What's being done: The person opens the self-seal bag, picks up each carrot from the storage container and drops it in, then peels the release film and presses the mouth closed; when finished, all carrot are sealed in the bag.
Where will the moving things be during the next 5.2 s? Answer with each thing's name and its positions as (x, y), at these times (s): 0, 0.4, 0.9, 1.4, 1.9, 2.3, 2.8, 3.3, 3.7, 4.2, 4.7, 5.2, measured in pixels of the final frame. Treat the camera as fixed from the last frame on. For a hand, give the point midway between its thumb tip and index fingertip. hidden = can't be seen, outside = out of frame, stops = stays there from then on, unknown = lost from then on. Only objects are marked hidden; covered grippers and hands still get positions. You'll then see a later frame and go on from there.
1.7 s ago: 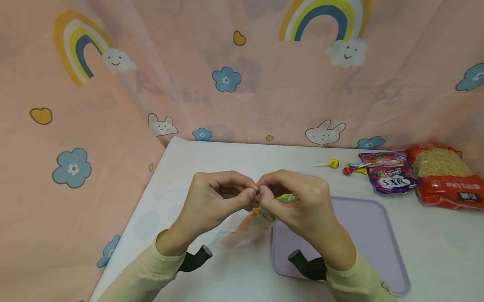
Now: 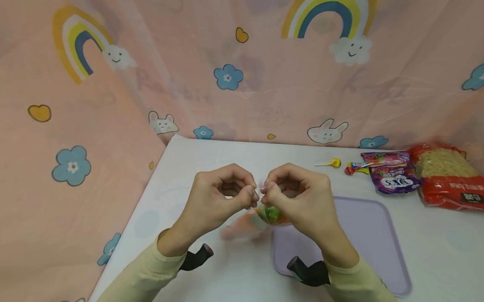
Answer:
clear self-seal bag of carrots: (256, 220) (252, 219) (250, 219) (257, 213) (252, 206) (251, 204) (249, 205) (237, 203) (236, 203) (244, 205) (246, 203) (244, 200)
thin clear release film strip: hidden hidden hidden (264, 180) (309, 178) (343, 181) (361, 189) (352, 211) (346, 226) (350, 234) hidden hidden
left hand: (254, 191) (255, 189) (253, 189) (242, 182) (222, 173) (215, 171) (211, 168) (208, 167) (214, 170) (215, 176) (215, 181) (205, 176)
right hand: (272, 187) (264, 186) (266, 186) (282, 182) (343, 176) (390, 181) (417, 191) (377, 218) (355, 264) (360, 249) (289, 190) (283, 186)

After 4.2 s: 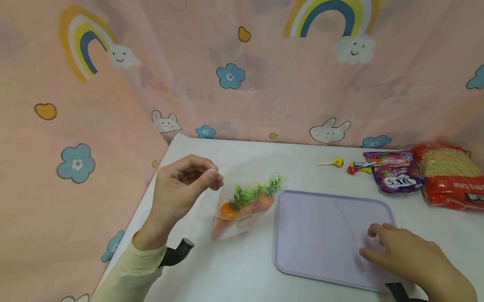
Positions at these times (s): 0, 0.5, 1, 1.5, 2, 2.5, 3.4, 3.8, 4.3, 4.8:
clear self-seal bag of carrots: (245, 202) (247, 201) (245, 198) (253, 189) (248, 195) (248, 194) (250, 191) stops
left hand: (217, 174) (216, 178) (207, 174) (201, 175) (199, 176) (202, 174) (203, 180) (204, 180) (207, 182) (207, 184)
right hand: (362, 249) (291, 188) (284, 184) (291, 171) (292, 169) (294, 166) (298, 166) (297, 165) (296, 166) (299, 158)

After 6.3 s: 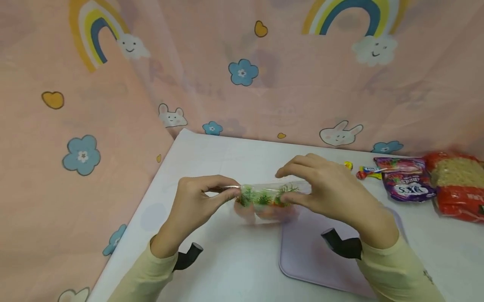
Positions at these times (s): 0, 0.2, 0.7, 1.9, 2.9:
clear self-seal bag of carrots: (264, 201) (263, 202) (263, 198) (257, 196) (242, 216)
left hand: (240, 192) (234, 188) (225, 184) (218, 180) (216, 173)
right hand: (282, 191) (303, 186) (309, 182) (302, 179) (285, 190)

